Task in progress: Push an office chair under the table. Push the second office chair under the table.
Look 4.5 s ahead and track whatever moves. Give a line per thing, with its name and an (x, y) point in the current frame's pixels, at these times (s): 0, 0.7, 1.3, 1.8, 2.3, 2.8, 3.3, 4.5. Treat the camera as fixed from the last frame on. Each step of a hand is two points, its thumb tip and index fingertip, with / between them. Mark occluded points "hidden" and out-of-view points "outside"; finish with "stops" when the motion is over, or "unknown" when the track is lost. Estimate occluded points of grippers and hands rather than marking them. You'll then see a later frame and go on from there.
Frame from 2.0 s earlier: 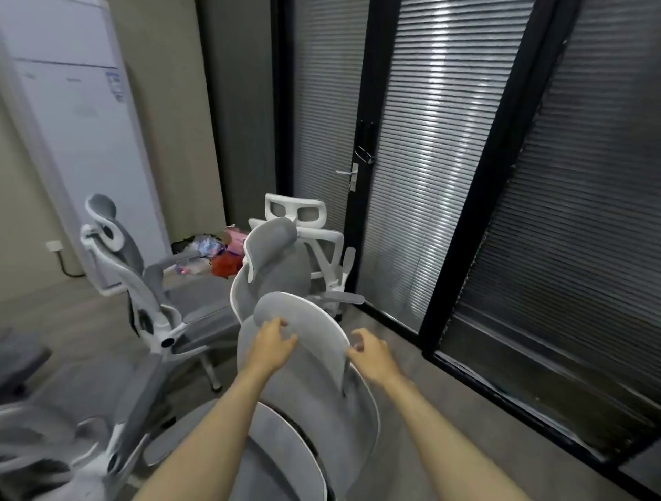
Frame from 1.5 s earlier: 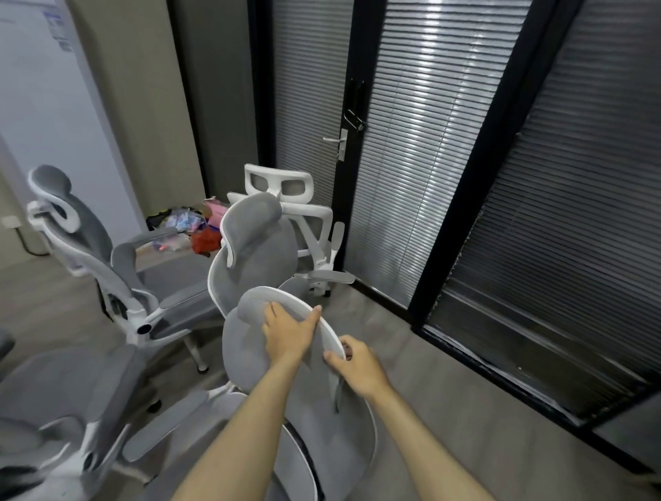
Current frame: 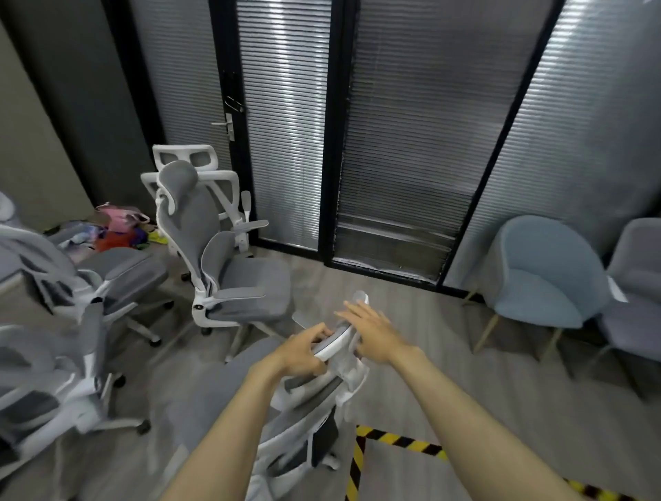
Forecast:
white and grey mesh office chair: (289, 418) outside hidden hidden outside outside outside hidden
left hand: (320, 371)/(331, 345) outside/(513, 487) outside outside outside outside outside outside
right hand: (363, 343)/(338, 312) outside outside outside outside outside outside outside

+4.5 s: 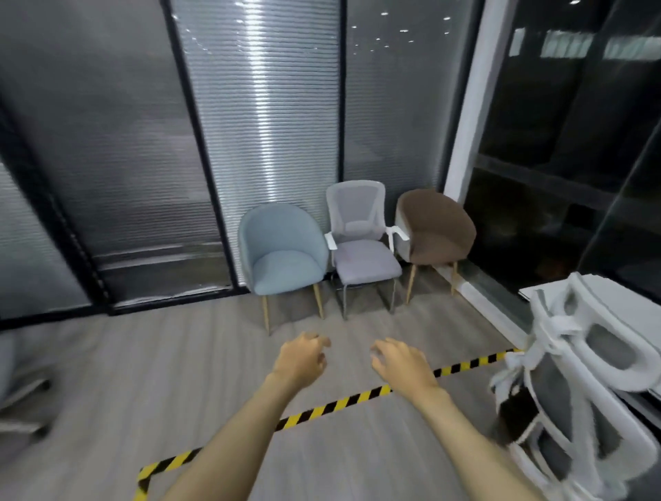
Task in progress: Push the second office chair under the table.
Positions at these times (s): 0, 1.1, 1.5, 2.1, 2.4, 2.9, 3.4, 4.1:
left hand: (321, 351)/(327, 341) outside outside outside outside outside outside outside
right hand: (374, 352)/(372, 345) outside outside outside outside outside outside outside

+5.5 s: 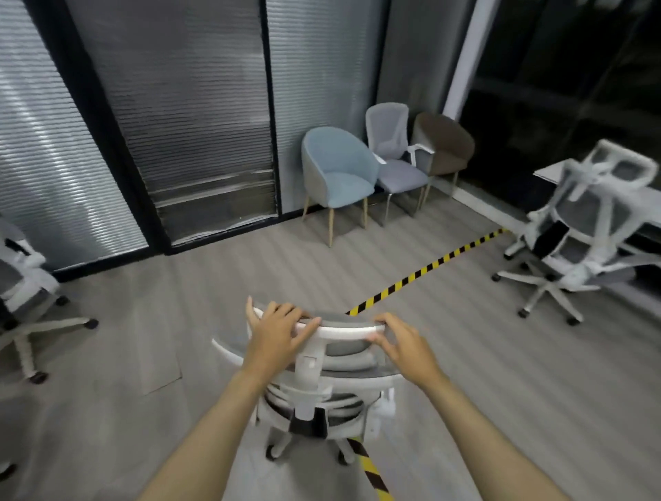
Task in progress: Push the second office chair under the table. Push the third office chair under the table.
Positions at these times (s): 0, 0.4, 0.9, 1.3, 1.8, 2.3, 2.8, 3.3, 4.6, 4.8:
white and grey mesh office chair: (315, 387) (405, 402) (508, 405) (582, 392) (660, 369) outside outside outside hidden hidden
left hand: (313, 315)/(307, 323) (498, 362)/(478, 353) outside outside outside outside outside outside (655, 306)/(639, 305) (604, 358)/(589, 359)
right hand: (368, 332)/(371, 326) (539, 348)/(539, 340) outside outside outside outside outside outside outside (632, 319)/(610, 311)

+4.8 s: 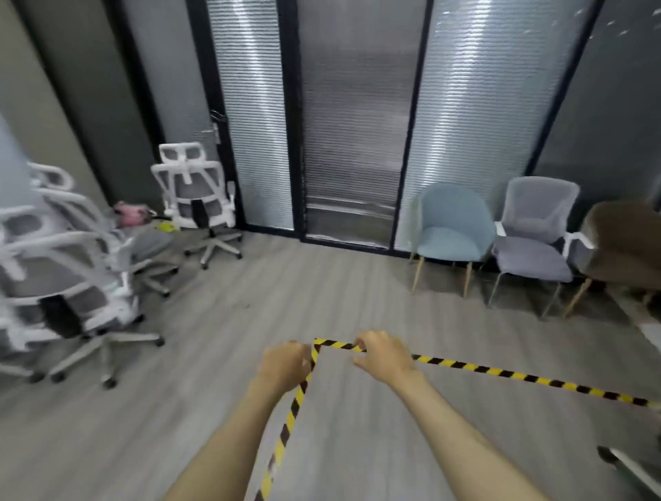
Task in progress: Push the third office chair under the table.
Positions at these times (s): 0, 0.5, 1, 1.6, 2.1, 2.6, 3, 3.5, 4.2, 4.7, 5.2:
white and grey mesh office chair: (62, 284) (62, 284) (62, 284) (62, 284) (50, 283) (46, 284) (44, 293) (62, 307) (101, 367) (97, 472) outside
left hand: (304, 359)/(304, 359) (143, 321)/(147, 319) (55, 267)/(55, 270) outside outside outside outside (1, 235)/(6, 238) (34, 296)/(51, 298) (8, 419)/(46, 408) outside
right hand: (355, 354)/(356, 345) (195, 298)/(197, 294) (112, 258)/(117, 260) (28, 228)/(31, 231) outside/(1, 207) outside/(8, 214) outside/(14, 223) (12, 235)/(38, 238) (48, 296)/(81, 298) (28, 429)/(73, 433) outside

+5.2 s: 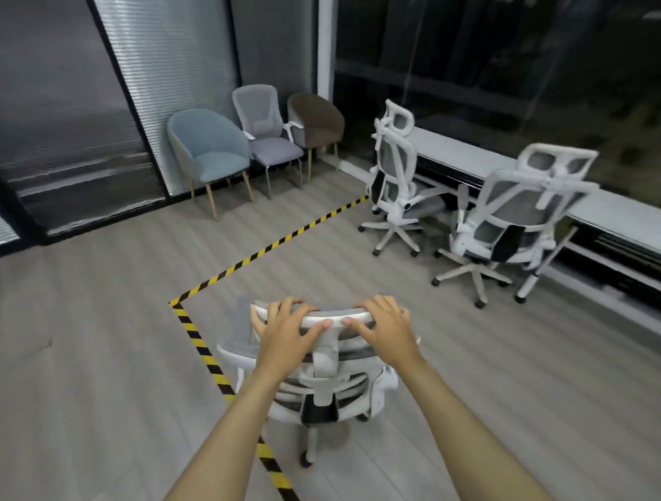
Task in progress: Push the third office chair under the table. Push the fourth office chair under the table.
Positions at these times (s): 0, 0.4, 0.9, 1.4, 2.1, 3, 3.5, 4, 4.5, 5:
white and grey mesh office chair: (320, 377) (474, 361) (579, 328) (635, 297) outside outside outside outside hidden hidden
left hand: (325, 318)/(316, 313) (488, 306)/(469, 301) (616, 279)/(593, 276) outside outside outside outside (587, 245)/(577, 245) (431, 339)/(421, 339) (242, 440)/(233, 439)
right hand: (346, 318)/(356, 313) (504, 308)/(506, 308) (631, 287)/(632, 293) outside outside outside outside (636, 238)/(622, 239) (464, 305)/(448, 302) (280, 365)/(271, 368)

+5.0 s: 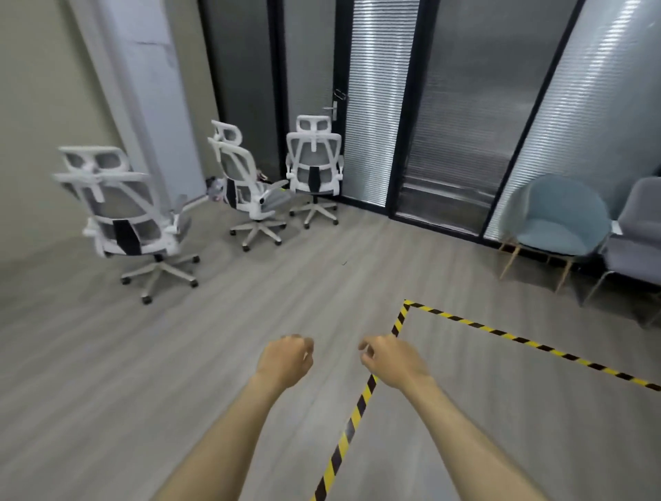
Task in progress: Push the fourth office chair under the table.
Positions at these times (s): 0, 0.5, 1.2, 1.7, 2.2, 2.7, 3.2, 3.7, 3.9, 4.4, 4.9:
white and grey mesh office chair: (126, 215) (126, 215) (126, 215) (126, 215) (126, 215) (122, 212) (124, 214) (148, 226) (169, 230) (221, 238) (278, 241)
left hand: (310, 352)/(310, 349) (251, 264)/(252, 265) (164, 219)/(165, 222) (130, 184)/(129, 186) (95, 157)/(93, 156) (86, 146)/(86, 148) (90, 148)/(88, 152) (115, 156)/(118, 162) (136, 160)/(142, 165) (198, 169)/(202, 170) (264, 174)/(267, 175)
right hand: (365, 349)/(362, 347) (291, 256)/(290, 258) (196, 208)/(196, 211) (160, 179)/(161, 184) (116, 156)/(115, 155) (97, 151)/(102, 150) (99, 152)/(111, 156) (125, 161)/(139, 165) (146, 163)/(159, 167) (205, 168)/(219, 172) (271, 175)/(282, 176)

